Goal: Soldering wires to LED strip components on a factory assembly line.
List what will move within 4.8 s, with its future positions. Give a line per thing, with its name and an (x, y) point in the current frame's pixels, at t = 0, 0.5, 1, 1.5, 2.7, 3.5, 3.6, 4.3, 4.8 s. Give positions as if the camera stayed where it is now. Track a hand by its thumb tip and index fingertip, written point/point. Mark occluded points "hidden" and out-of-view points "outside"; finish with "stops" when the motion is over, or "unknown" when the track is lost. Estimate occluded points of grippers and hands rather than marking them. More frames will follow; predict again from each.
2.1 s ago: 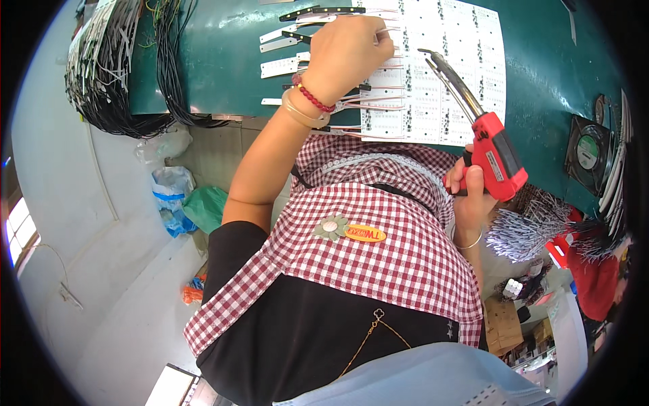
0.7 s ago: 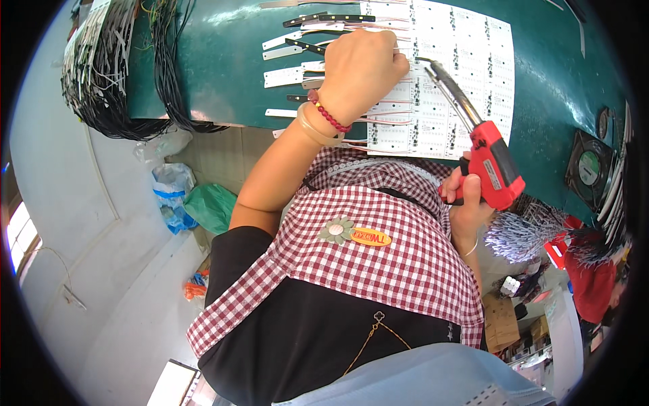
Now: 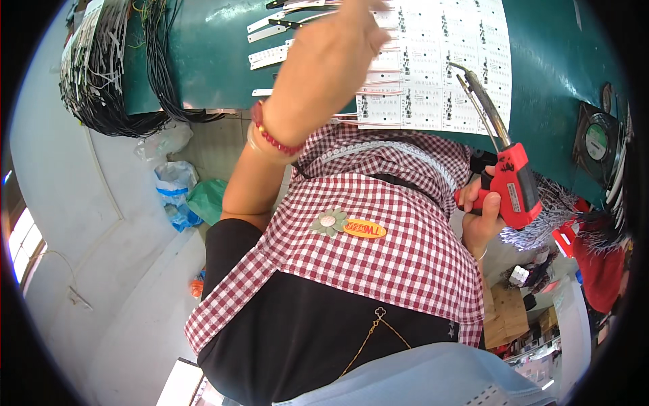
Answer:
red soldering gun: (511, 175) (485, 191) (478, 189) (481, 190) (475, 189) (502, 185) (515, 181) (555, 148) (563, 155)
left hand: (381, 36)/(380, 29) (391, 107)/(383, 106) (392, 104)/(379, 106) (393, 108)/(389, 107) (392, 102)/(389, 103) (354, 94)/(357, 80) (337, 92)/(338, 74) (370, 131)/(362, 73) (352, 115)/(345, 78)
right hand: (496, 194)/(489, 166) (470, 214)/(466, 185) (461, 211)/(452, 208) (465, 215)/(461, 188) (458, 210)/(450, 212) (491, 207)/(481, 178) (506, 203)/(494, 173) (548, 166)/(537, 135) (556, 174)/(545, 142)

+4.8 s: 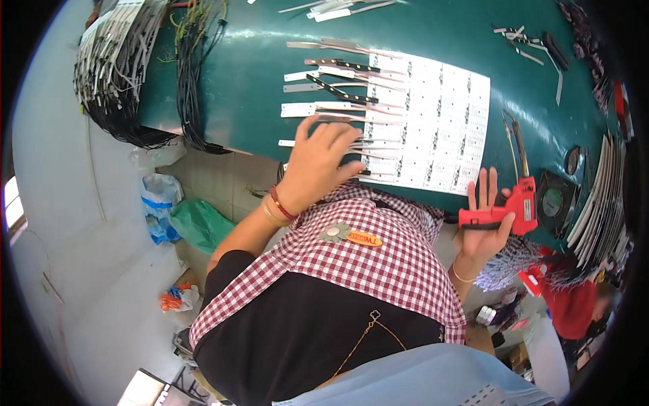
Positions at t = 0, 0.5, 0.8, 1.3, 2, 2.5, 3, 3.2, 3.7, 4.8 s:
red soldering gun: (521, 199) (535, 217) (541, 217) (542, 222) (543, 216) (541, 225) (539, 205) (539, 206) (506, 183) (452, 154)
white circuit board panel with wired LED strips: (426, 123) (426, 136) stops
black cable with yellow-green leads: hidden hidden hidden hidden (244, 56) (207, 47) (273, 95) stops
left hand: (357, 162)/(358, 132) (197, 52)/(183, 50) (198, 39)/(182, 39) (187, 22)/(178, 22) (278, 16)/(288, 34) outside (193, 5)/(192, 3) (294, 30)/(301, 25) (397, 145)/(398, 141) (391, 179)/(391, 176)
right hand: (515, 214)/(506, 190) (525, 233)/(520, 207) (530, 233)/(524, 208) (530, 236)/(526, 212) (530, 233)/(525, 208) (529, 240)/(525, 215) (529, 224)/(522, 196) (530, 222)/(522, 194) (477, 193)/(486, 169) (411, 176)/(416, 168)

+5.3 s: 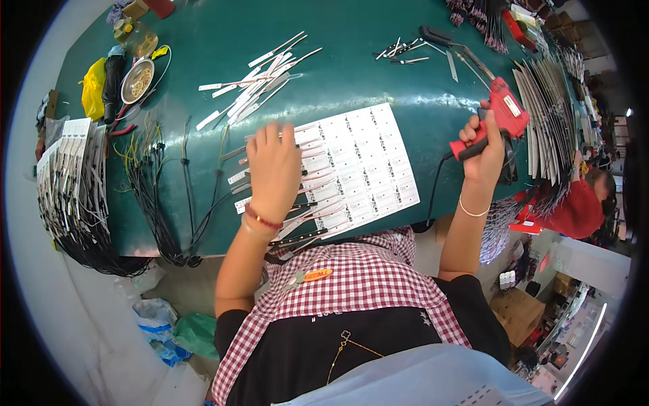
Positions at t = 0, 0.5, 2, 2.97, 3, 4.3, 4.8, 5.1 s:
red soldering gun: (502, 104) (533, 182) (526, 187) (521, 190) (521, 189) (515, 182) (517, 202) (525, 202)
black oblong case: (435, 35) (435, 35) (435, 35) (435, 35) (435, 35) (435, 35) (432, 39) (418, 6)
bunch of short black wired LED strips: (400, 51) (404, 59) (418, 77) (409, 73) (412, 73) (440, 64) stops
left hand: (301, 147)/(298, 132) (415, 87)/(409, 65) (405, 63)/(403, 56) (391, 59)/(388, 49) (389, 65)/(384, 56) (388, 50)/(390, 52) (423, 41)/(424, 26) outside/(412, 8)
right hand: (490, 113)/(481, 105) (518, 187)/(516, 171) (512, 192)/(512, 180) (507, 197)/(507, 185) (507, 197)/(506, 185) (500, 191)/(500, 178) (501, 211)/(503, 199) (510, 210)/(512, 198)

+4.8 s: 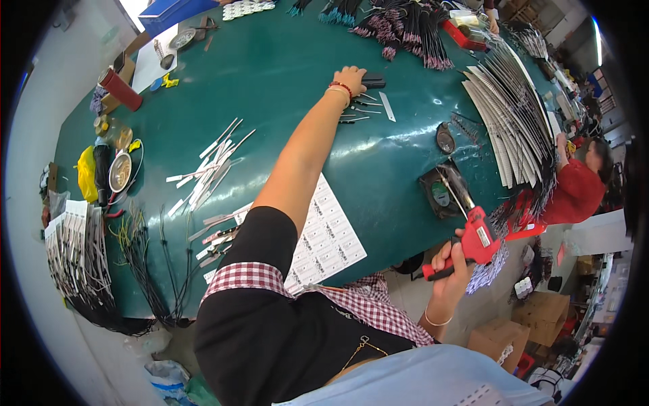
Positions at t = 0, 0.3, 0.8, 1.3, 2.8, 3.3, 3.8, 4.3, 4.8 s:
red soldering gun: (476, 229) (487, 227) (488, 228) (494, 216) (489, 236) (468, 239) (452, 243) (464, 244) (438, 236)
black oblong case: (372, 80) (346, 53) (380, 90) (360, 91) stops
bunch of short black wired LED strips: (353, 112) (353, 112) (353, 112) (353, 112) (353, 112) (353, 112) (333, 126) (313, 132) (313, 132)
left hand: (365, 84)/(364, 68) (341, 48)/(344, 56) (370, 93)/(374, 81) (351, 98)/(353, 82) (360, 112)/(354, 106) (337, 106)/(337, 105) (318, 120)/(319, 114) (215, 155)/(220, 154) (195, 302)/(203, 307)
right hand: (457, 244)/(461, 230) (469, 241)/(472, 226) (474, 239)/(474, 225) (479, 226)/(478, 213) (474, 246)/(475, 234) (451, 255)/(452, 238) (433, 260)/(434, 244) (448, 257)/(445, 239) (428, 250)/(418, 230)

